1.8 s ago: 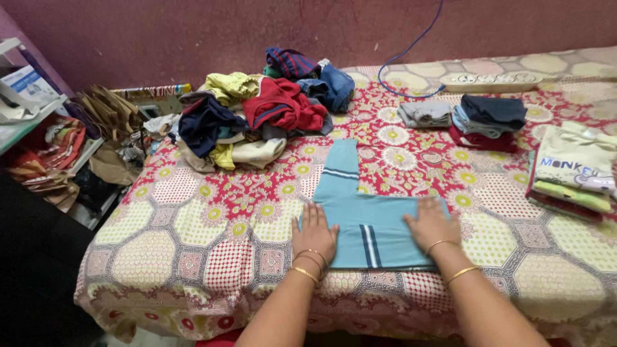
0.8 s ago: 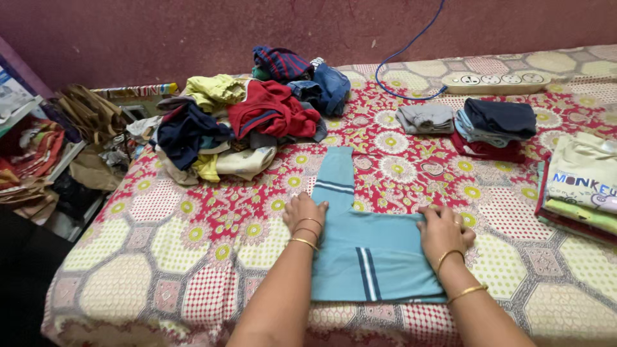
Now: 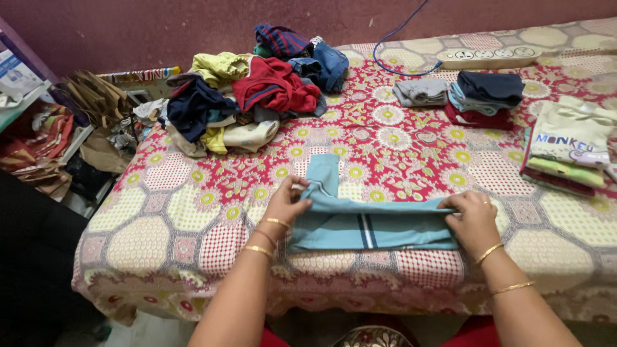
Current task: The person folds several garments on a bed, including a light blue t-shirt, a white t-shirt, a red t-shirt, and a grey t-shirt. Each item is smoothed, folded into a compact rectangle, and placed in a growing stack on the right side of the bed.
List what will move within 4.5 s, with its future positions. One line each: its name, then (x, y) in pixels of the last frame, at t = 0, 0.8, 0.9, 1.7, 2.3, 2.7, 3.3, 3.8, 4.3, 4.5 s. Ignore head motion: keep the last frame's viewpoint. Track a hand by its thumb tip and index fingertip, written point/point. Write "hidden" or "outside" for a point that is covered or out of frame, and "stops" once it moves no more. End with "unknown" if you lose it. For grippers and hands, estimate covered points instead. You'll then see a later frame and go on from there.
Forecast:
light blue long-sleeved t-shirt: (371, 220) (370, 222) (372, 224) (368, 229) (372, 221) (374, 224) (379, 226) (370, 221) (338, 219) (325, 220)
left hand: (312, 203)/(306, 185) (319, 181)/(301, 175) (322, 183)/(309, 183) (335, 244)/(343, 221) (323, 202)/(317, 198) (352, 206)/(347, 196) (336, 219)/(319, 196) (299, 194)/(316, 191) (316, 209)/(315, 199) (305, 211)/(302, 199)
right hand: (449, 216)/(442, 208) (389, 232)/(390, 224) (389, 234)/(390, 226) (386, 221)/(380, 202) (423, 208)/(428, 193) (392, 210)/(390, 197) (412, 217)/(444, 190) (406, 206)/(430, 171) (360, 208)/(363, 189) (347, 238)/(349, 211)

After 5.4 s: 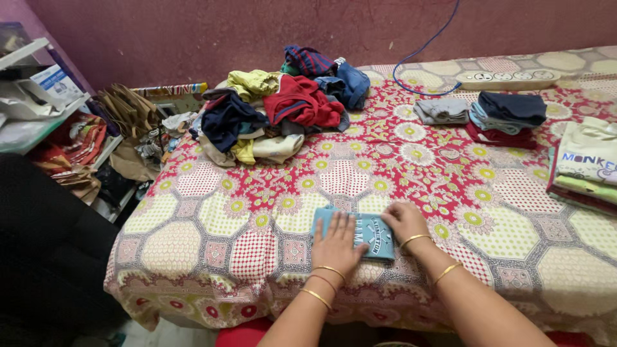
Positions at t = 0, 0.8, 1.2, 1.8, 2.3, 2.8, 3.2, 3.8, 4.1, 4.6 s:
light blue long-sleeved t-shirt: (362, 234) (361, 234) (406, 225) outside (607, 148) stops
left hand: (367, 241)/(352, 212) (347, 233)/(336, 207) (383, 227)/(370, 203) (446, 232)/(438, 206) (443, 227)/(438, 203) (440, 228)/(436, 203) (444, 227)/(435, 203) (320, 221)/(300, 202) (319, 206)/(301, 189) (283, 162)/(267, 167)
right hand: (384, 214)/(388, 213) (372, 233)/(392, 223) (412, 211)/(418, 200) outside (583, 174)/(586, 166) (551, 163)/(573, 141) (511, 178)/(536, 151) (381, 231)/(395, 209) (368, 218)/(379, 198) (358, 190)/(361, 175)

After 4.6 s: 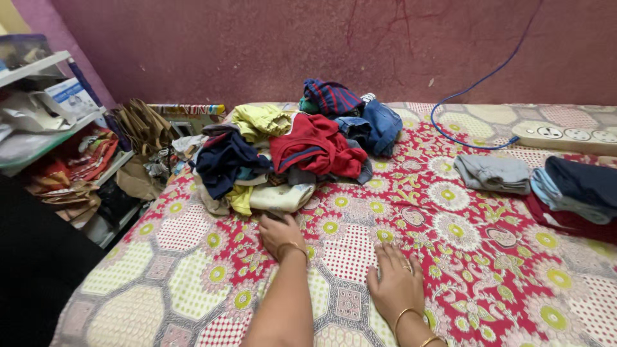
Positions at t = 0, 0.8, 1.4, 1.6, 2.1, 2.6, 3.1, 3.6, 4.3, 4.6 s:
cream printed baby pants: (281, 198) (334, 273) outside outside (500, 271) (449, 304) (447, 327) (455, 271) outside outside
left hand: (285, 214)/(266, 217) (332, 291)/(321, 266) (395, 316)/(395, 263) (410, 277)/(390, 232) (428, 140)/(405, 145) (443, 153)/(458, 136) (467, 212)/(490, 154) (479, 160)/(469, 128) (304, 282)/(303, 269) outside/(381, 320)
right hand: (373, 266)/(380, 245) (389, 276)/(392, 260) (534, 284)/(527, 273) (596, 277)/(591, 243) (539, 149)/(543, 148) (467, 204)/(469, 155) (498, 233)/(508, 187) (448, 327)/(464, 287) (512, 311)/(521, 296) outside/(405, 326)

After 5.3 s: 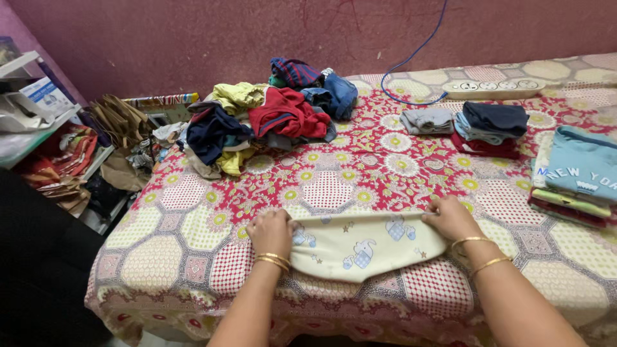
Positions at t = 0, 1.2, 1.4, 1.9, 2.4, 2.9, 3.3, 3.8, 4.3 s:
cream printed baby pants: (362, 246) (359, 242) (346, 246) (326, 249) (339, 236) (364, 238) (360, 234) (379, 223) (420, 153)
left hand: (297, 223)/(290, 221) (329, 214)/(338, 212) (338, 222)/(337, 218) (304, 238)/(284, 217) (331, 221)/(319, 218) (377, 241)/(367, 225) (367, 262)/(358, 228) (361, 226)/(351, 203) (362, 212)/(352, 192)
right hand: (421, 218)/(428, 214) (399, 209)/(413, 181) (362, 217)/(366, 191) (343, 251)/(349, 222) (338, 250)/(339, 223) (400, 234)/(389, 230) (358, 232)/(360, 213) (390, 210)/(385, 210) (430, 148)/(428, 146)

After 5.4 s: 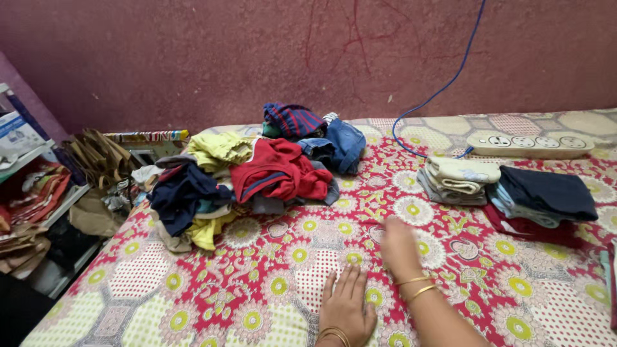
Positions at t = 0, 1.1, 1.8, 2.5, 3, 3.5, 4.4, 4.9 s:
red t-shirt with dark trim: (284, 175) (309, 210) outside outside outside outside outside (403, 252)
left hand: (370, 304)/(360, 271) (353, 294)/(345, 272) outside outside/(294, 323) outside/(268, 307) (309, 291)/(315, 278) (189, 244)/(218, 224) (243, 124)/(250, 118)
right hand: (389, 232)/(384, 225) (373, 255)/(371, 248) (415, 339)/(421, 318) outside outside/(332, 338) outside/(346, 343) outside (592, 163)/(596, 146)

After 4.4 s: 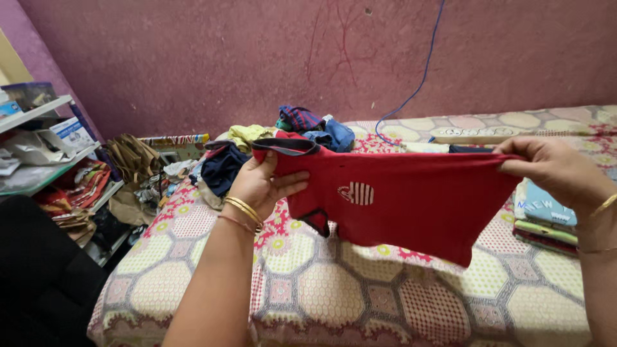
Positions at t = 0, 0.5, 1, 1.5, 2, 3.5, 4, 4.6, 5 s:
red t-shirt with dark trim: (395, 200) (372, 155) (359, 222) (359, 235) (359, 232) (360, 241) (350, 238) (357, 233) (358, 224)
left hand: (271, 152)/(282, 146) (287, 103)/(290, 100) (292, 258)/(295, 244) (275, 261)/(277, 258) (291, 291)/(296, 277) (314, 212)/(302, 204) (303, 197)/(298, 195) (320, 178)/(308, 176) (338, 205)/(332, 200)
right hand: (498, 167)/(491, 166) (463, 116)/(464, 108) (436, 262)/(432, 255) (445, 283)/(441, 265) (445, 270)/(444, 265) (389, 206)/(394, 200) (383, 202)/(384, 199) (383, 202)/(383, 199) (357, 215)/(354, 207)

